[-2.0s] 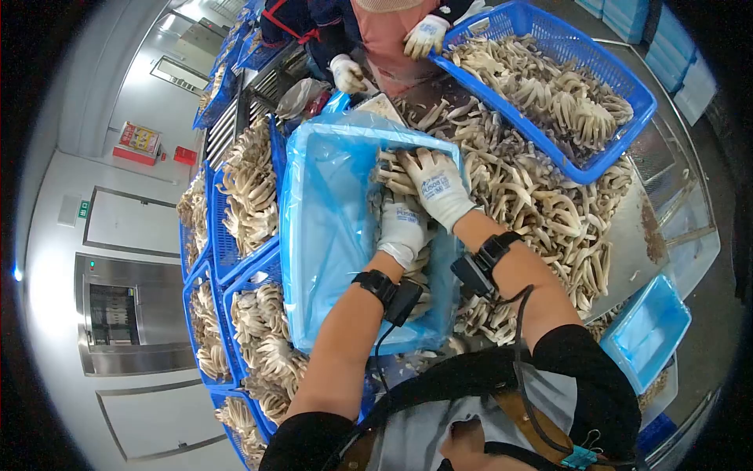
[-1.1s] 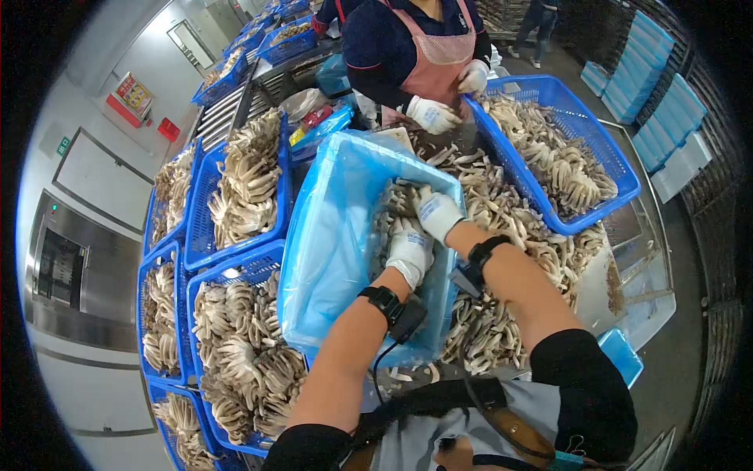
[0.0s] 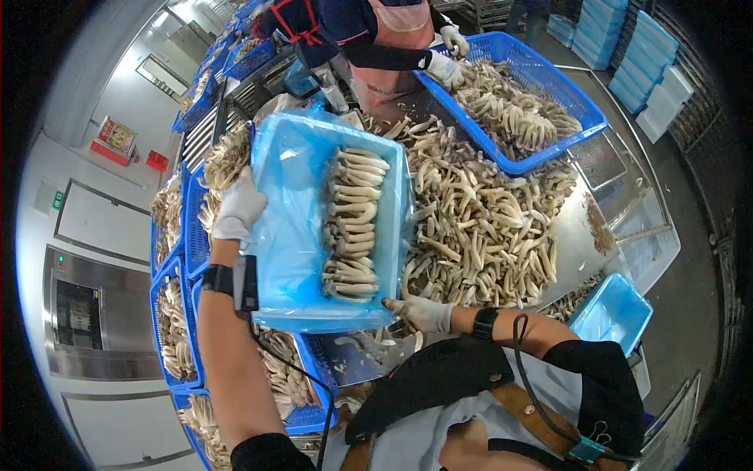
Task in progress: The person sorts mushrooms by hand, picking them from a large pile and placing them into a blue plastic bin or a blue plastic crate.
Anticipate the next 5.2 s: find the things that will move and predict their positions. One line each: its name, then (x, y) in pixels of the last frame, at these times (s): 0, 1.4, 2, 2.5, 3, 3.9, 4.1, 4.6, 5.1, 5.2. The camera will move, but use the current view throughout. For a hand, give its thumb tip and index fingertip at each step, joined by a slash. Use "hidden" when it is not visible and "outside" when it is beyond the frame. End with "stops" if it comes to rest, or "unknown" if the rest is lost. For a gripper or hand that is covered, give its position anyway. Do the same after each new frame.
light blue plastic bin with liner: (329, 221) (323, 138) stops
left hand: (257, 196)/(245, 172) (378, 232)/(369, 223) (486, 247)/(490, 245) (487, 270)/(483, 251) (440, 280)/(433, 268) (423, 275)/(422, 265) (435, 290)/(435, 279) (451, 285)/(439, 270) (472, 305)/(474, 284) (479, 310)/(480, 283)
right hand: (384, 302)/(386, 296) (568, 237)/(565, 229) (482, 263)/(480, 245) (494, 251)/(487, 240) (503, 247)/(504, 229) (480, 239)/(485, 219) (452, 306)/(453, 278) (547, 302)/(553, 284) (475, 294)/(476, 281) (496, 297)/(494, 286)

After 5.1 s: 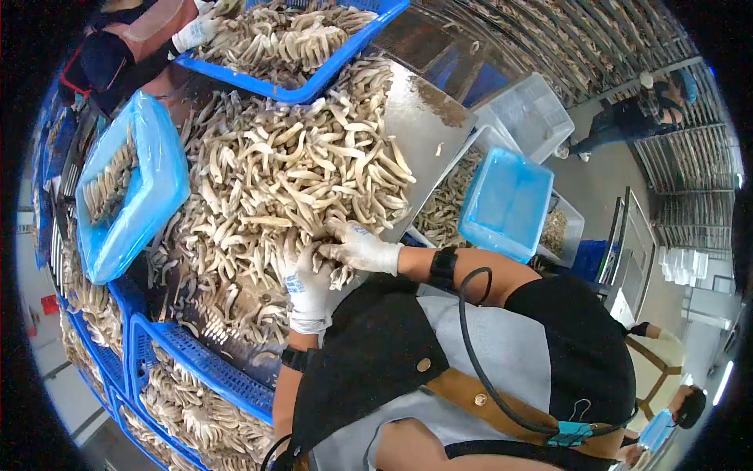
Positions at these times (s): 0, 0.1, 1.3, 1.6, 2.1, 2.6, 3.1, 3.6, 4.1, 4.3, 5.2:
handful of loose mushrooms: hidden hidden hidden hidden hidden hidden hidden (281, 231) (314, 212) (332, 199) (433, 45)
left hand: (330, 262)/(318, 240) (339, 262)/(322, 237) (282, 291)/(273, 271) (253, 307)/(244, 291) (316, 144)/(307, 117) (284, 222)/(279, 197) (238, 323)/(219, 323) (242, 253)/(233, 250) (308, 209)/(296, 199) (339, 177)/(304, 156) (221, 221)/(201, 223)
right hand: (323, 251)/(319, 235) (346, 241)/(340, 229) (316, 252)/(307, 247) (326, 249)/(308, 251) (358, 85)/(357, 81) (299, 193)/(287, 166) (406, 131)/(400, 118) (306, 183)/(286, 184) (322, 181)/(316, 183) (355, 173)/(344, 181) (426, 76)/(415, 76)

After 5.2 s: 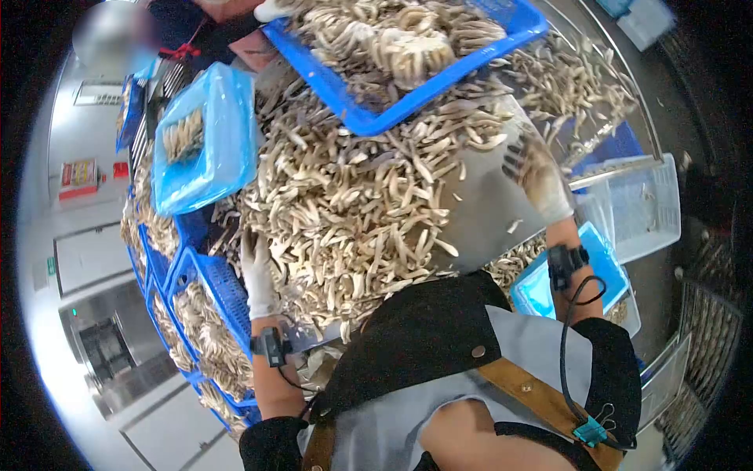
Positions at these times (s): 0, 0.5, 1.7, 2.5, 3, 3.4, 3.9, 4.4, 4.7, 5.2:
handful of loose mushrooms: hidden hidden (318, 222) (558, 110) (547, 100) hidden hidden hidden hidden hidden
handful of loose mushrooms: hidden hidden hidden hidden hidden hidden hidden hidden (358, 162) (314, 211)
left hand: (263, 237)/(250, 224) (294, 152)/(270, 131) (303, 252)/(305, 233) (548, 91)/(540, 71) (295, 303)/(263, 272) (348, 299)/(319, 281) (270, 212)/(259, 182) (337, 107)/(328, 91) (336, 173)/(336, 142) (285, 242)/(274, 210)
right hand: (535, 143)/(522, 134) (416, 180)/(394, 165) (337, 249)/(340, 189) (571, 141)/(582, 110) (501, 212)/(514, 168) (388, 278)/(378, 249) (377, 185)/(376, 145) (468, 124)/(473, 112) (379, 160)/(387, 147) (357, 206)/(351, 176)

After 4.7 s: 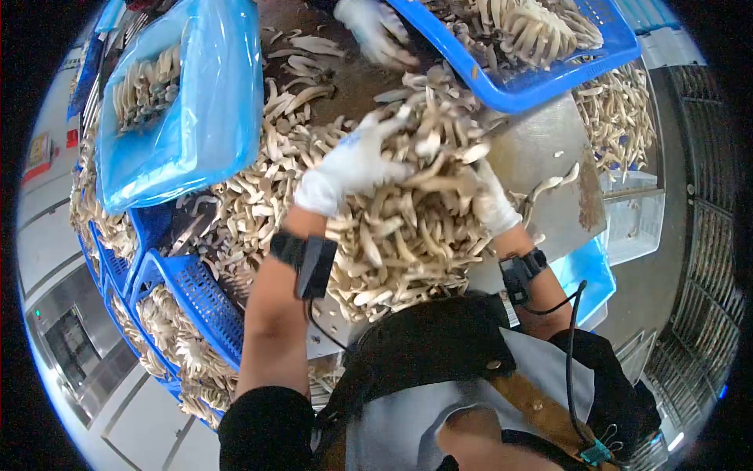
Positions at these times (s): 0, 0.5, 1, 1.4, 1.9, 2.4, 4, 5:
handful of loose mushrooms: (433, 159) (353, 216) (442, 234) (651, 149) (630, 118) hidden hidden hidden
left hand: (407, 172)/(401, 123) (305, 255)/(282, 206) (454, 302)/(411, 207) (672, 162)/(666, 103) (224, 217)/(211, 205) (304, 210)/(282, 170) (257, 211)/(247, 199) (367, 263)/(340, 192)
right hand: (466, 164)/(458, 141) (418, 215)/(410, 173) (451, 282)/(454, 224) (642, 170)/(650, 157) (469, 161)/(463, 145) (344, 115)/(347, 107) (311, 176)/(331, 143) (395, 278)/(376, 198)

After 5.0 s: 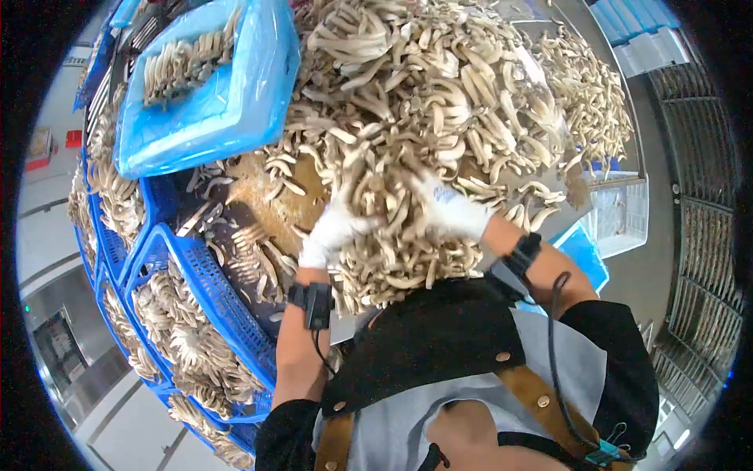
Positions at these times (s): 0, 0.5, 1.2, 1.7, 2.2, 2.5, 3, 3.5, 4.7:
handful of loose mushrooms: (386, 198) (420, 203) (608, 100) hidden hidden hidden hidden hidden hidden
left hand: (384, 223)/(360, 162) (451, 228)/(413, 182) (548, 115)/(541, 66) (389, 301)/(353, 275) (391, 188)/(374, 136) (370, 195)/(339, 139) (435, 210)/(408, 160) unknown
right hand: (409, 238)/(393, 164) (437, 254)/(435, 176) (620, 112)/(628, 99) (492, 269)/(484, 232) (425, 213)/(425, 157) (492, 222)/(505, 174) (434, 218)/(443, 145) unknown

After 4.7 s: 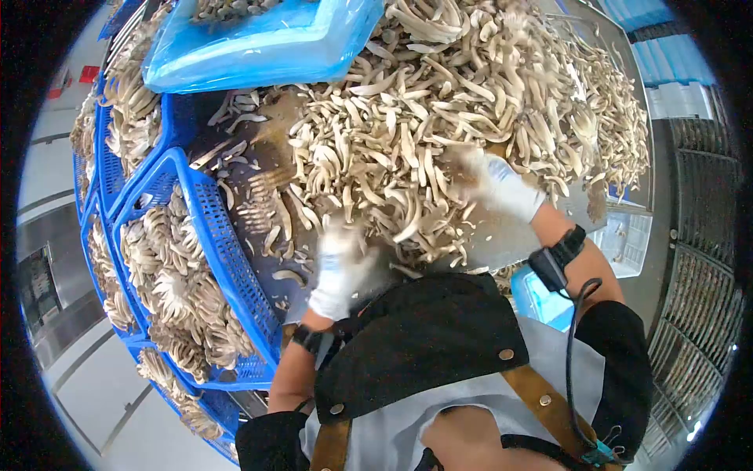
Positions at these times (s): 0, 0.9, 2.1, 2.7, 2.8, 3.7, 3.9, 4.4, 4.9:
left hand: (366, 250)/(351, 214) (351, 84)/(337, 71) (363, 202)/(347, 184) (427, 240)/(415, 219) (432, 245)/(414, 209) (404, 226)/(398, 214) (377, 228)/(370, 216) (404, 195)/(391, 180) (397, 281)/(381, 246)
right hand: (452, 189)/(441, 151) (388, 65)/(388, 46) (405, 139)/(391, 126) (466, 220)/(461, 200) (482, 199)/(477, 183) (506, 194)/(502, 174) (524, 167)/(524, 142) (504, 172)/(497, 152) (494, 264)/(495, 219)

